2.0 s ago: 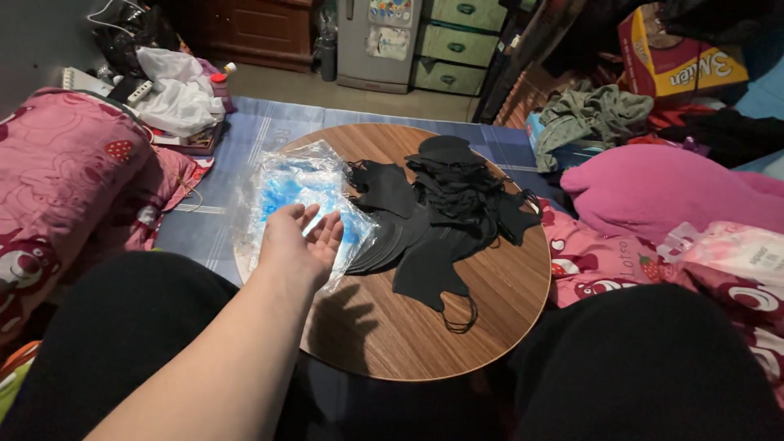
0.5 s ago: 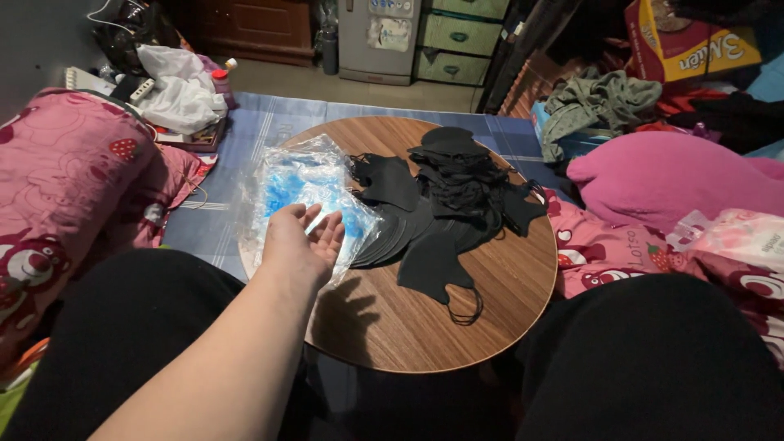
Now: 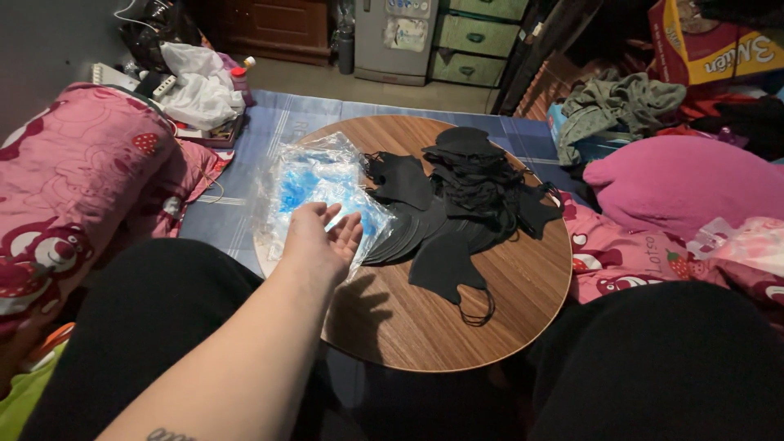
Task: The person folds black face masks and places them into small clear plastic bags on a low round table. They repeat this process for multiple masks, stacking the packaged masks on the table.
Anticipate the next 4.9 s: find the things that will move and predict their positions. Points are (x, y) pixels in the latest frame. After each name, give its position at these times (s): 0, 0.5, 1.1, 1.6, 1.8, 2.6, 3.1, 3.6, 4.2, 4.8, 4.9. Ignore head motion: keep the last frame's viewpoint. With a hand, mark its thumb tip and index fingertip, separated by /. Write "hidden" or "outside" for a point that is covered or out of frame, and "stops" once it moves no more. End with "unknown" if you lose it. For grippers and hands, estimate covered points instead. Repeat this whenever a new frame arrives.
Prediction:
black face mask: (443, 265) (443, 265) (443, 265) (441, 266) (433, 240) (410, 260) (396, 258) (394, 257) stops
bunch of black face masks: (478, 196) (478, 196) (478, 196) (478, 196) (478, 196) (478, 196) (478, 196) (478, 196) (472, 202) (450, 260) (457, 251)
left hand: (319, 210)/(336, 209) (331, 217)/(348, 215) (350, 230)/(366, 232) (357, 241)/(371, 243) (350, 237)/(365, 241) (404, 235)/(399, 248) (389, 240)/(383, 256) (387, 237)/(380, 254) (383, 236)/(375, 253) stops

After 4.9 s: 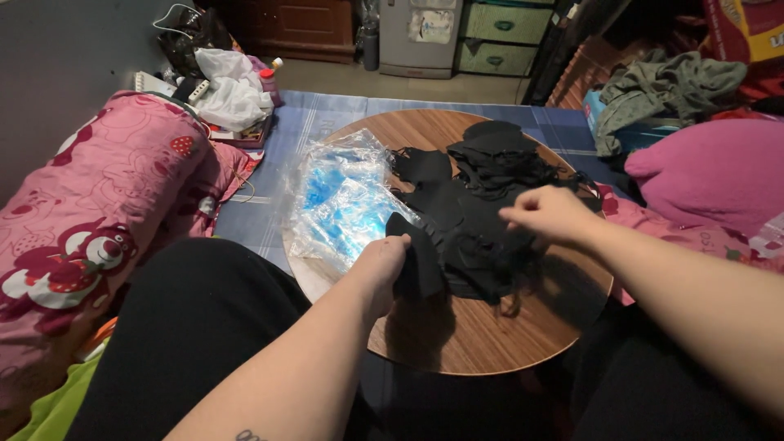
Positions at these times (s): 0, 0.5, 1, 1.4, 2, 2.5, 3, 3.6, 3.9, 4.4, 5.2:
black face mask: (416, 257) (417, 262) (418, 264) (418, 267) (417, 266) (417, 271) (411, 265) (410, 256) (400, 237) (412, 218) (436, 233)
black face mask: hidden hidden hidden hidden hidden hidden hidden (467, 222) (472, 222) (497, 178) (461, 243)
bunch of black face masks: (488, 247) (492, 239) (492, 235) (489, 234) (483, 234) (478, 235) (475, 259) (489, 274) stops
left hand: (407, 235)/(400, 248) (404, 238)/(397, 250) (406, 244)/(401, 256) (402, 245)/(399, 256) (411, 244)/(408, 258) (397, 260)/(400, 269) (393, 254)/(402, 261) (407, 239)/(400, 249) (393, 212)/(386, 227) (411, 179)/(412, 200) (457, 196)/(459, 205)
right hand: (500, 217)/(512, 227) (543, 199)/(545, 209) (539, 192)/(542, 189) (530, 186)/(532, 188) (514, 194)/(518, 198) (527, 199)/(524, 206) (515, 251)/(517, 259) (487, 243)/(502, 229) (516, 212)/(527, 196) (515, 153)/(540, 144) (457, 207)/(469, 189)

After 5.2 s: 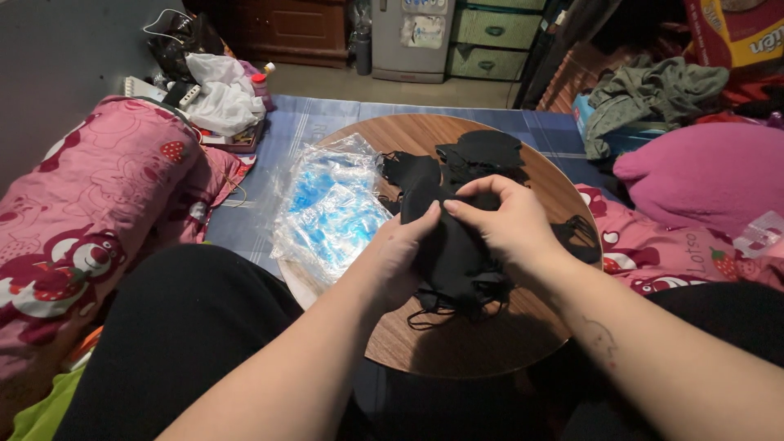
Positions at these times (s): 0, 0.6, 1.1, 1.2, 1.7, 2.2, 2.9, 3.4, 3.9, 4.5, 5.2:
black face mask: (426, 235) (435, 242) (409, 233) (410, 236) (411, 241) (409, 242) (418, 235) (438, 248) (439, 248) (419, 241) (418, 245)
black face mask: hidden hidden (470, 222) (470, 222) (469, 224) (470, 228) (442, 239) hidden hidden hidden hidden
left hand: (445, 198)/(449, 207) (439, 200)/(440, 208) (394, 201)/(393, 211) (396, 202)/(394, 213) (401, 208)/(395, 220) (405, 212)/(398, 226) (420, 196)/(432, 219) (453, 207)/(449, 228) (455, 213)/(450, 229) (413, 204)/(414, 220) (410, 216)/(405, 228)
right hand: (446, 209)/(459, 191) (453, 196)/(466, 189) (480, 234)/(505, 227) (481, 238)/(504, 230) (477, 240)/(492, 228) (486, 216)/(501, 225) (437, 225)/(441, 216) (431, 232)/(437, 221) (435, 237)/(441, 228) (478, 228)/(488, 220) (494, 214)/(511, 209)

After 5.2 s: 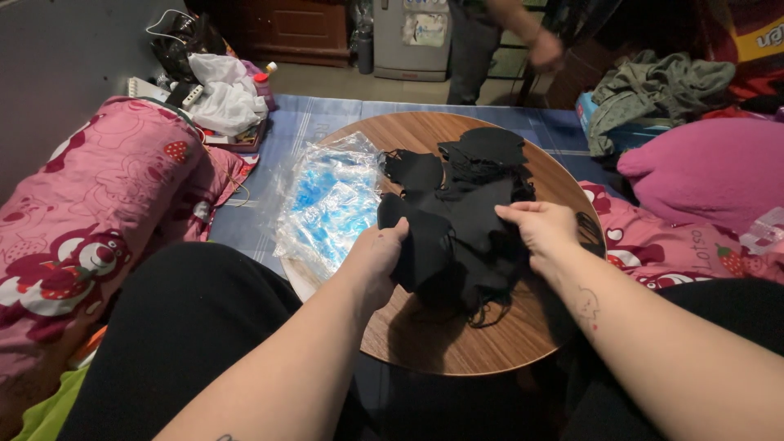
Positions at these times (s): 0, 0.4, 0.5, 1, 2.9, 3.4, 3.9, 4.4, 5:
black face mask: (481, 223) (480, 221) (475, 206) (444, 241) hidden hidden hidden hidden hidden
left hand: (410, 213)/(405, 225) (412, 213)/(405, 225) (412, 212)/(405, 225) (423, 190)/(438, 217) (424, 207)/(421, 228) (423, 208)/(422, 229) (424, 208)/(423, 229) (417, 210)/(415, 230) (410, 214)/(408, 233)
right hand: (495, 211)/(513, 206) (498, 210)/(510, 206) (496, 188)/(501, 189) (440, 214)/(442, 202) unknown

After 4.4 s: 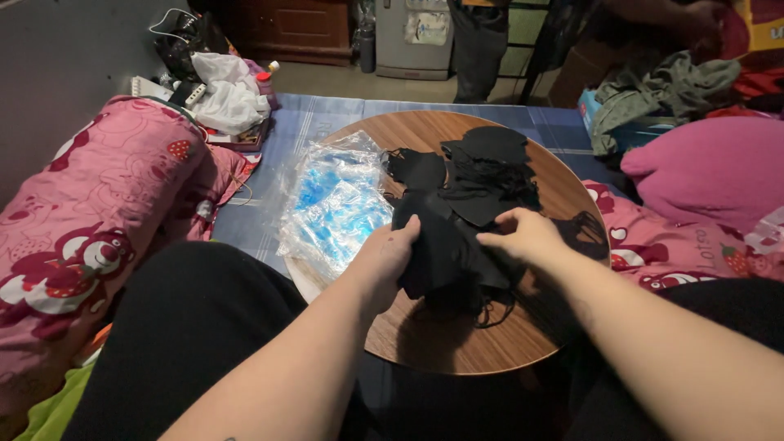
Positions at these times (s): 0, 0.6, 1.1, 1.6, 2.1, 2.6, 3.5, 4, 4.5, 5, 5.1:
black face mask: (429, 246) (428, 247) (404, 235) (417, 217) (420, 221) (421, 217) (418, 254) (420, 252) (422, 251) (433, 247) (432, 247)
black face mask: (480, 208) (481, 210) (429, 201) hidden hidden hidden hidden hidden hidden hidden hidden
black face mask: hidden hidden hidden hidden hidden hidden (476, 247) (476, 248) (480, 216) (451, 247) (451, 247)
left hand: (421, 210)/(418, 230) (414, 213)/(411, 232) (392, 186)/(408, 204) (397, 177)/(410, 206) (409, 178)/(416, 199) (422, 178)/(422, 200) (422, 219)/(411, 238) (419, 217)/(408, 235) (430, 213)/(420, 231) (411, 159)/(445, 210) (408, 156)/(442, 209)
right hand: (480, 239)/(499, 222) (488, 211)/(500, 199) (432, 211)/(469, 214) (397, 238)/(419, 241) (403, 249)/(418, 248) (396, 250)/(407, 249) (464, 268)/(485, 241) (461, 226)/(482, 221) (487, 156)/(488, 154) (440, 215)/(443, 199) (439, 217)/(445, 202)

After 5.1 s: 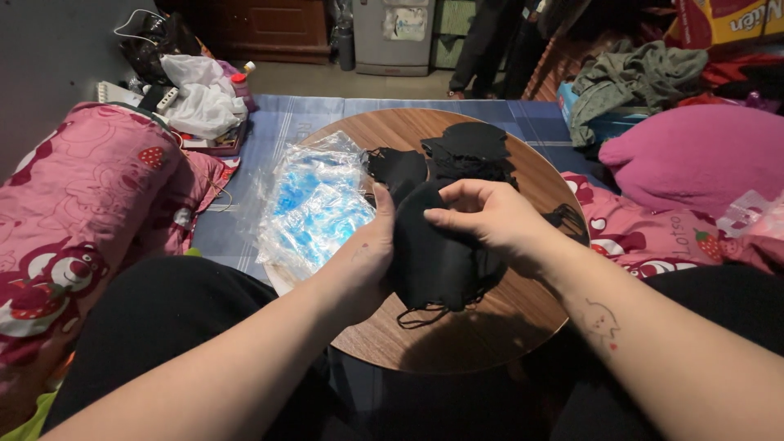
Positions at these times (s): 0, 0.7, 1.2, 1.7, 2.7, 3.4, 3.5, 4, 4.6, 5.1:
black face mask: (416, 249) (425, 251) (416, 248) (392, 239) (408, 251) (428, 258) (428, 258) (428, 255) (402, 241) (406, 246)
black face mask: hidden hidden hidden (468, 241) (443, 248) hidden hidden hidden hidden hidden
left hand: (387, 158)/(425, 209) (442, 208)/(435, 225) (424, 211)/(419, 226) (382, 210)/(381, 222) (436, 222)/(430, 241) (453, 223)/(440, 240) (451, 225)/(436, 242) (444, 222)/(436, 240) (392, 218)/(395, 228) (396, 221)/(396, 232)
right hand: (422, 218)/(428, 202) (420, 213)/(421, 191) (440, 201)/(427, 194) (460, 262)/(482, 234) (430, 201)/(438, 192) (422, 215)/(434, 208) (422, 212)/(434, 210) (420, 208)/(420, 193) (472, 258)/(511, 233) (468, 260)/(491, 240)

